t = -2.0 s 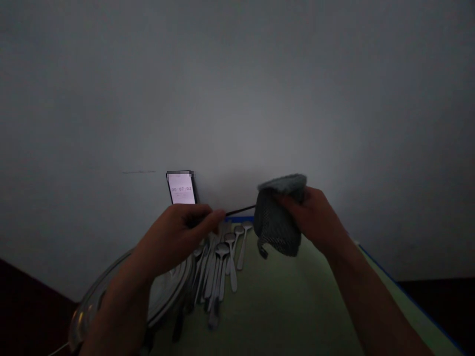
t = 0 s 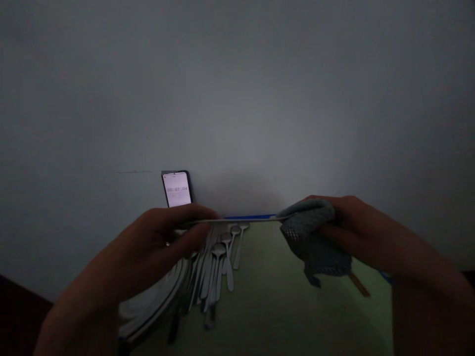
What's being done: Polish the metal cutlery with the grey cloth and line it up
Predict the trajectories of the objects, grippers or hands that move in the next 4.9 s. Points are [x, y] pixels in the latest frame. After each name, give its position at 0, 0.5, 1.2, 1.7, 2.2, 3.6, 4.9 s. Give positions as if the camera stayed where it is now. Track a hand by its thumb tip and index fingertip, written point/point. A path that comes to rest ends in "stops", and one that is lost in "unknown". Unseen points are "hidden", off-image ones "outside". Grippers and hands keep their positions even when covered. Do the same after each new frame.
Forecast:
grey cloth: [313, 237] [287, 189] [268, 202] [270, 202] [297, 187] [256, 221] [282, 187]
long metal spoon: [249, 220] [258, 227] [265, 211] [262, 222] [252, 216] [218, 209] [242, 225]
left hand: [211, 231]/[217, 226] [250, 247]/[245, 266] [250, 257]/[251, 278] [247, 261]/[242, 282] [222, 247]/[213, 270] [198, 203]/[190, 226] [223, 254]/[217, 272]
right hand: [304, 226]/[294, 233] [304, 170]/[287, 167] [282, 181]/[264, 183] [284, 185]/[269, 181] [308, 169]/[297, 166] [256, 225]/[249, 218] [287, 179]/[283, 175]

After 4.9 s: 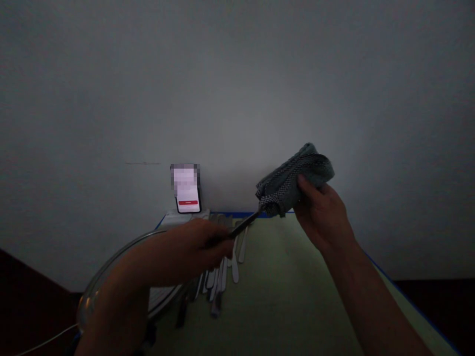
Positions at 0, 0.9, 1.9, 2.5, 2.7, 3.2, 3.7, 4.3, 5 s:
grey cloth: [294, 181] [299, 206] hidden [306, 183] [302, 182] [274, 198] [275, 256] [292, 250] [295, 244]
long metal spoon: [254, 217] [257, 203] [263, 201] [272, 212] [273, 218] [275, 196] [254, 221] [262, 234] [259, 225]
left hand: [235, 242]/[228, 260] [227, 216]/[210, 235] [240, 206]/[224, 232] [256, 228]/[259, 240] [249, 253]/[254, 259] [248, 230]/[237, 239] [239, 207]/[244, 206] [241, 221]/[238, 237] [216, 212]/[214, 232]
right hand: [300, 173]/[296, 169] [298, 205]/[292, 197] unknown

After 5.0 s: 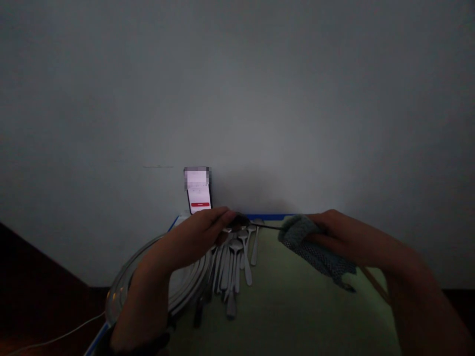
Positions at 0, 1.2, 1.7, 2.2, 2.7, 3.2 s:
grey cloth: [313, 248] [283, 227] [307, 190] [315, 203] [278, 213] [277, 248]
long metal spoon: [276, 228] [296, 237] [276, 213] [280, 218] [268, 205] [279, 206]
left hand: [233, 215]/[231, 235] [260, 221]/[258, 238] [266, 235]/[266, 245] [261, 229]/[251, 252] [258, 211]/[252, 234] [274, 219]/[270, 242]
right hand: [303, 237]/[286, 237] [278, 212]/[271, 214] [310, 182]/[310, 172] [314, 185]/[306, 192] [286, 194]/[274, 197] [284, 206]/[271, 201]

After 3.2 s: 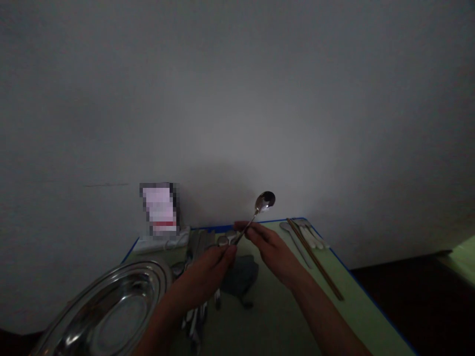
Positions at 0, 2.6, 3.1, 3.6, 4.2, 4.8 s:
grey cloth: [241, 277] [253, 267] [251, 250] [263, 240] stops
long metal spoon: [245, 229] [298, 254] stops
small metal spoon: [214, 289] [214, 289] [231, 263] [232, 257] [233, 264] [229, 275]
left hand: [238, 246]/[235, 269] [223, 273]/[223, 271] [230, 276]/[231, 276] [237, 278]/[233, 279] [233, 286]/[224, 276] [208, 278]/[214, 268]
right hand: [247, 232]/[236, 226] [265, 264]/[261, 257] [255, 268]/[254, 252] [258, 257]/[263, 241] [258, 258]/[262, 244] [245, 268]/[256, 248]

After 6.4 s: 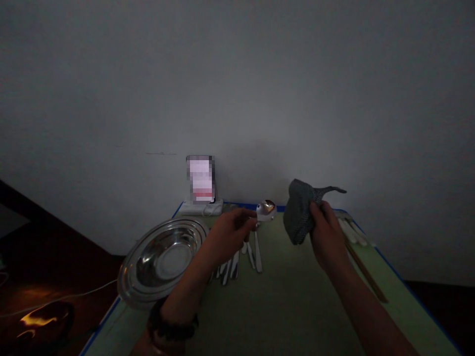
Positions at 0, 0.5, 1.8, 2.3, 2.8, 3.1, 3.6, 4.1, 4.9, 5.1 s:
grey cloth: [301, 209] [271, 218] [278, 193] [266, 198] [282, 244] [295, 197] [274, 203] [297, 243] [307, 264] [318, 255]
metal soup spoon: [245, 225] [245, 224] [233, 203] [241, 210] [244, 243] [254, 220] [254, 218] [254, 233] [264, 254] [259, 238]
left hand: [256, 221]/[259, 219] [256, 224]/[258, 222] [220, 216]/[222, 233] [230, 226]/[235, 231] [230, 246]/[217, 269] [250, 223]/[243, 247] [255, 219]/[256, 231] [240, 233]/[239, 238] [254, 242]/[253, 256] [247, 221]/[239, 243]
right hand: [312, 204]/[305, 204] [301, 214]/[283, 215] [300, 187]/[275, 181] [276, 189]/[276, 173] [281, 236]/[260, 220] [304, 188]/[293, 190] [284, 189]/[276, 188] [298, 237]/[282, 222] [315, 258]/[293, 261] [315, 230]/[297, 223]

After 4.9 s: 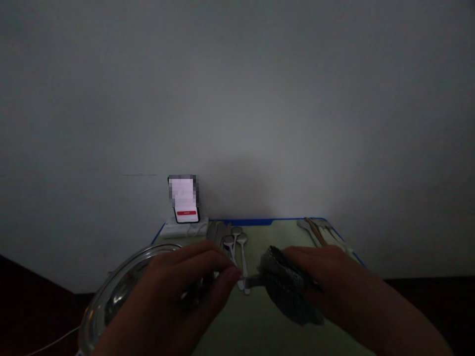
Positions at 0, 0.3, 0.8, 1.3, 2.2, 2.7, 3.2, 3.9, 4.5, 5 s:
grey cloth: [289, 285] [296, 276] [269, 254] [250, 243] [281, 236] [270, 237] [255, 260] [258, 229] [245, 247] [271, 256]
metal soup spoon: [246, 280] [240, 265] [216, 258] [224, 242] [232, 235] [233, 232] [213, 265] [246, 237] [239, 235] [242, 235]
left hand: [234, 272]/[234, 286] [227, 249]/[220, 273] [181, 233]/[193, 266] [194, 233]/[201, 271] [210, 251]/[202, 278] [217, 249]/[213, 268] [196, 267]/[192, 288] [242, 249]/[247, 256] [226, 236]/[231, 229] [209, 223]/[213, 222]
right hand: [295, 278]/[275, 284] [291, 252]/[274, 247] [282, 211]/[274, 240] [257, 219]/[250, 222] [294, 201]/[275, 207] [282, 208]/[258, 203] [246, 247]/[239, 245] [268, 209]/[256, 212] [239, 239]/[235, 242] [263, 249]/[263, 252]

